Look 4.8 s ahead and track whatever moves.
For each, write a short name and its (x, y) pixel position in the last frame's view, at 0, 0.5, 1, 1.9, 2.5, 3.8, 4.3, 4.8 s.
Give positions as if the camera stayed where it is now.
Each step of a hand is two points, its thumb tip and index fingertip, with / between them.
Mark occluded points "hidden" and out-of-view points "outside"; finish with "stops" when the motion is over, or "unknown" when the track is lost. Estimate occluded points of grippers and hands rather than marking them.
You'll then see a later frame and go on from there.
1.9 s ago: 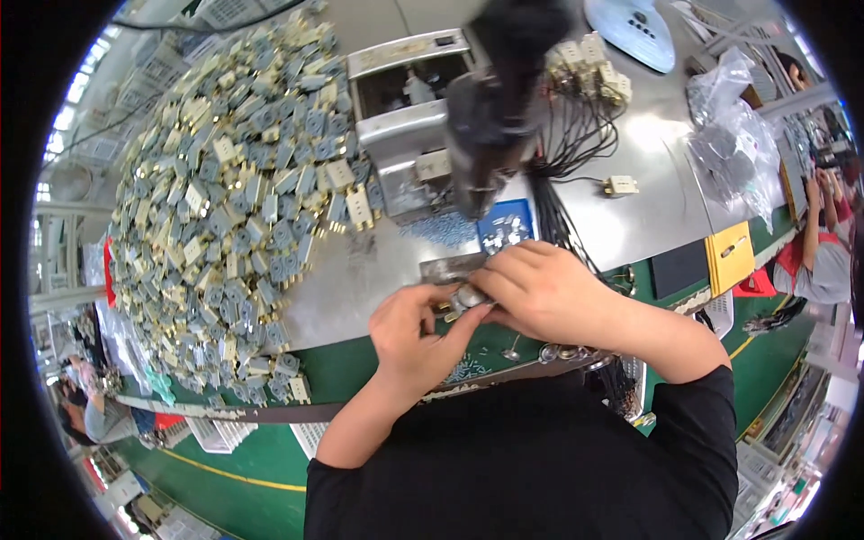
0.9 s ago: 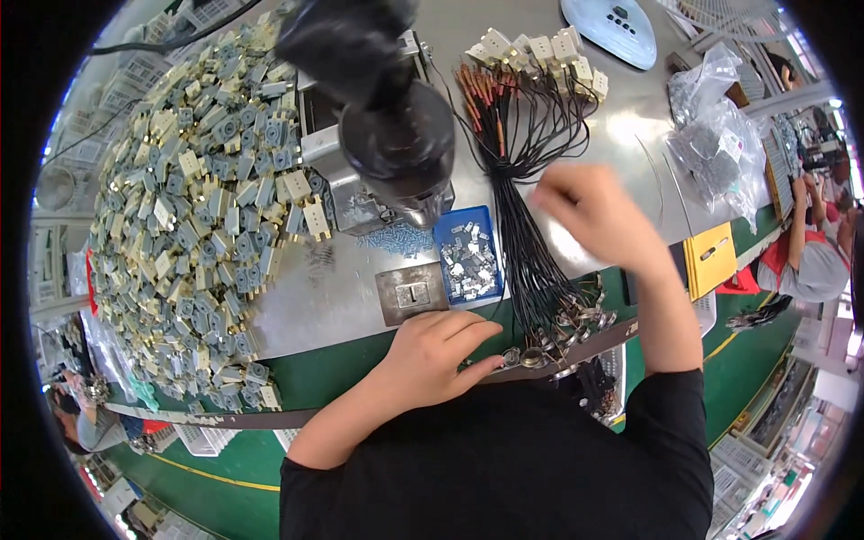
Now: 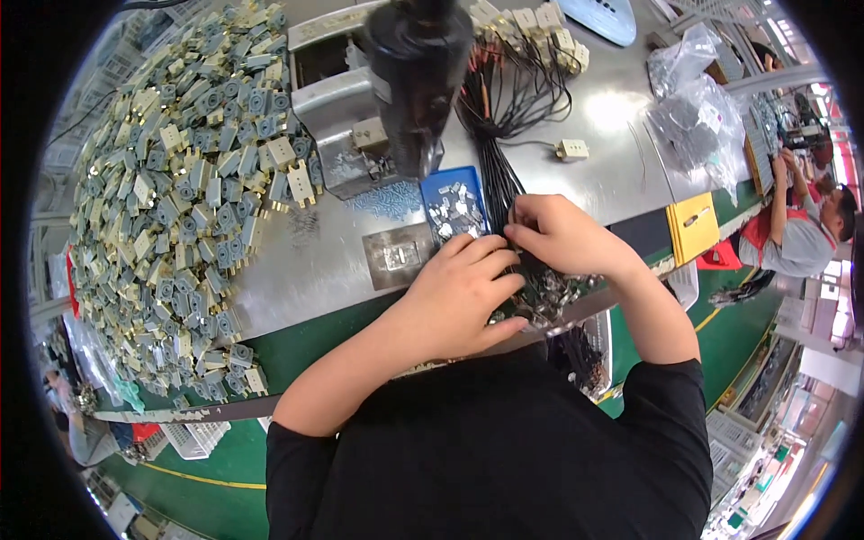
round metal diaphragm with black capillary lead: hidden (552, 281) (561, 291) (368, 278) (381, 264) (403, 258) (404, 248) (396, 230)
left hand: (518, 318)/(522, 283) (525, 314)/(520, 279) (500, 317)/(523, 264) (339, 269)/(364, 285) (356, 250)/(378, 258) (426, 289)/(395, 255) (392, 250)/(390, 241) (397, 235)/(398, 205)
right hand: (509, 241)/(526, 242) (531, 249)/(524, 218) (547, 209)/(532, 189) (412, 271)/(397, 263) (412, 255)/(399, 244) (423, 250)/(427, 234) (427, 235)/(420, 221) (443, 234)/(413, 211)

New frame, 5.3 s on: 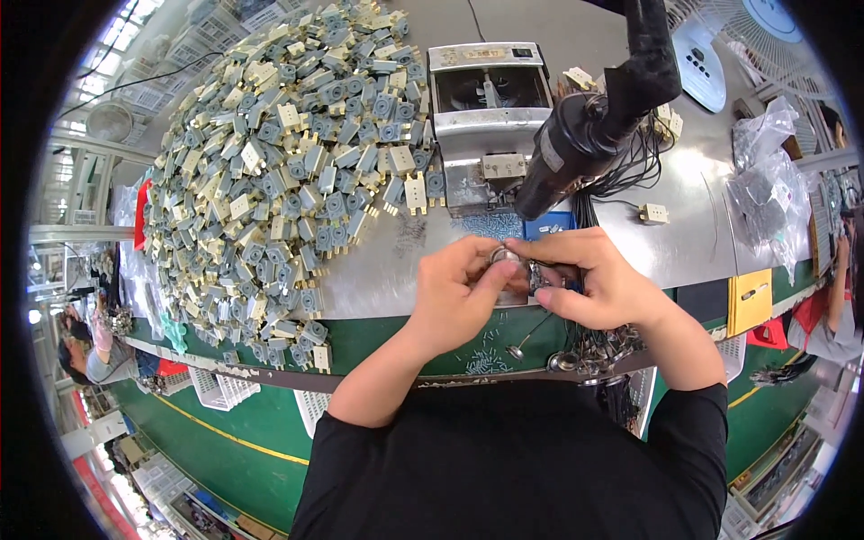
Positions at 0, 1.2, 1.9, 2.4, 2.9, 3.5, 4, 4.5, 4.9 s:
round metal diaphragm with black capillary lead: (505, 259) (516, 299) (573, 277) (576, 283) (572, 286) (563, 284) (553, 290) (508, 293) (485, 291)
gray and cream thermostat housing: (416, 193) (410, 189) (449, 271) (493, 283) (491, 282) (503, 280) stops
small metal spring: hidden hidden hidden hidden hidden hidden hidden (429, 265) (474, 269)
left hand: (510, 264)/(509, 248) (412, 202)/(391, 177) (452, 283)/(444, 254) (492, 296)/(497, 273) (492, 295)/(492, 273) (422, 270)/(412, 256) (396, 261)/(389, 256) (418, 264)/(426, 247) (465, 275)/(467, 258)
right hand: (543, 297)/(510, 242) (563, 278)/(561, 269) (578, 272)/(563, 256) (589, 278)/(566, 267) (591, 281)/(565, 269) (584, 282)/(567, 268) (574, 288)/(558, 274) (522, 302)/(511, 282) (488, 279)/(478, 256)

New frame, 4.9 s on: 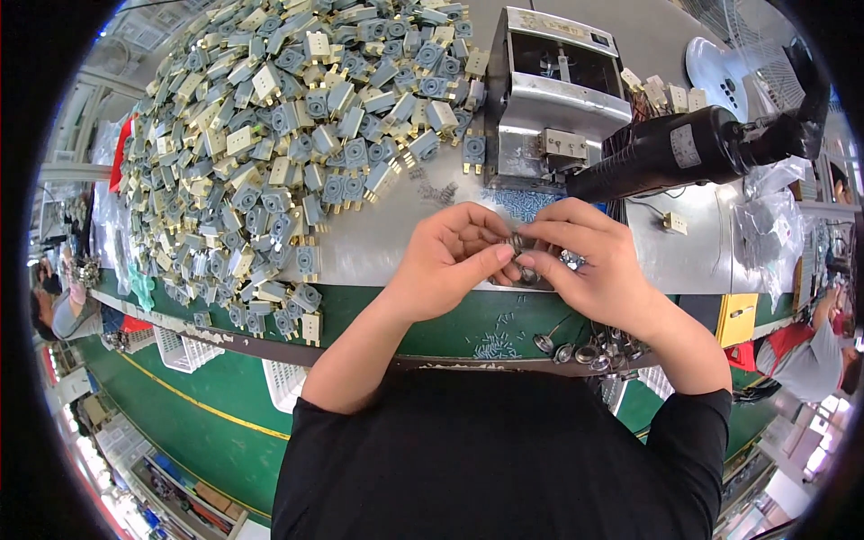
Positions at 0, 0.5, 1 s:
left hand: (504, 251)/(506, 233) (492, 259)/(485, 230) (460, 236)/(453, 226)
right hand: (531, 258)/(526, 232) (523, 249)/(518, 235) (512, 249)/(529, 255)

